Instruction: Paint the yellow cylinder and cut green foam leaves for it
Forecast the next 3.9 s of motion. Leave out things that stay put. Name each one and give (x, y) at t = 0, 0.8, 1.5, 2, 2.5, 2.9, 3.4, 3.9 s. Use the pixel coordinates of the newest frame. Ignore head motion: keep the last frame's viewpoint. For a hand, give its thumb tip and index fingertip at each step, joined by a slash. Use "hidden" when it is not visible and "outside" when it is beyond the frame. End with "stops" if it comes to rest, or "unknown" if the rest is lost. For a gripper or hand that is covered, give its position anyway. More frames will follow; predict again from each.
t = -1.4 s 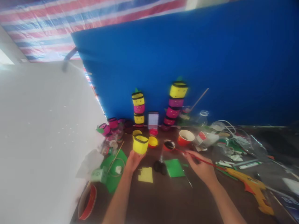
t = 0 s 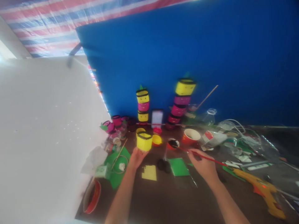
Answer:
yellow cylinder with black rim: (144, 141) (145, 142) (152, 145) stops
long red paintbrush: (204, 157) (198, 160) (193, 163) (188, 168) stops
left hand: (138, 146)/(142, 141) (140, 146)/(144, 142) (147, 153)/(150, 145) (148, 154)/(150, 146) stops

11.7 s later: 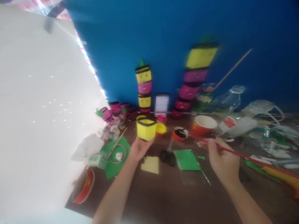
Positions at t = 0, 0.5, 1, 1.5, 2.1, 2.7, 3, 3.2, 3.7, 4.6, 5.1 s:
long red paintbrush: (222, 148) (219, 147) (205, 159) (198, 158) stops
left hand: (138, 133)/(143, 128) (140, 133)/(146, 129) stops
right hand: (208, 140)/(204, 141) (201, 138)/(199, 140) (203, 154)/(200, 155) (193, 156)/(192, 155) (194, 156)/(194, 154) (197, 156)/(195, 154) (198, 154)/(195, 154) (197, 153)/(194, 152) (195, 151)/(193, 152) (194, 156)/(193, 154) (195, 154)/(194, 153)

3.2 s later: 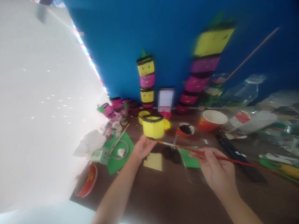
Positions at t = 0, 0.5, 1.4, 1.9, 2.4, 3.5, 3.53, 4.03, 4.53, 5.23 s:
long red paintbrush: (208, 154) (208, 153) (207, 155) (208, 155) (208, 155) (217, 153) (220, 153) (223, 151) (218, 153) (207, 156)
right hand: (205, 151)/(201, 150) (203, 148)/(200, 149) (201, 154)/(201, 151) (203, 152)/(201, 151) (204, 152)/(202, 151) (211, 148)/(209, 148) (214, 147)/(212, 147) (203, 140)/(201, 139) unknown

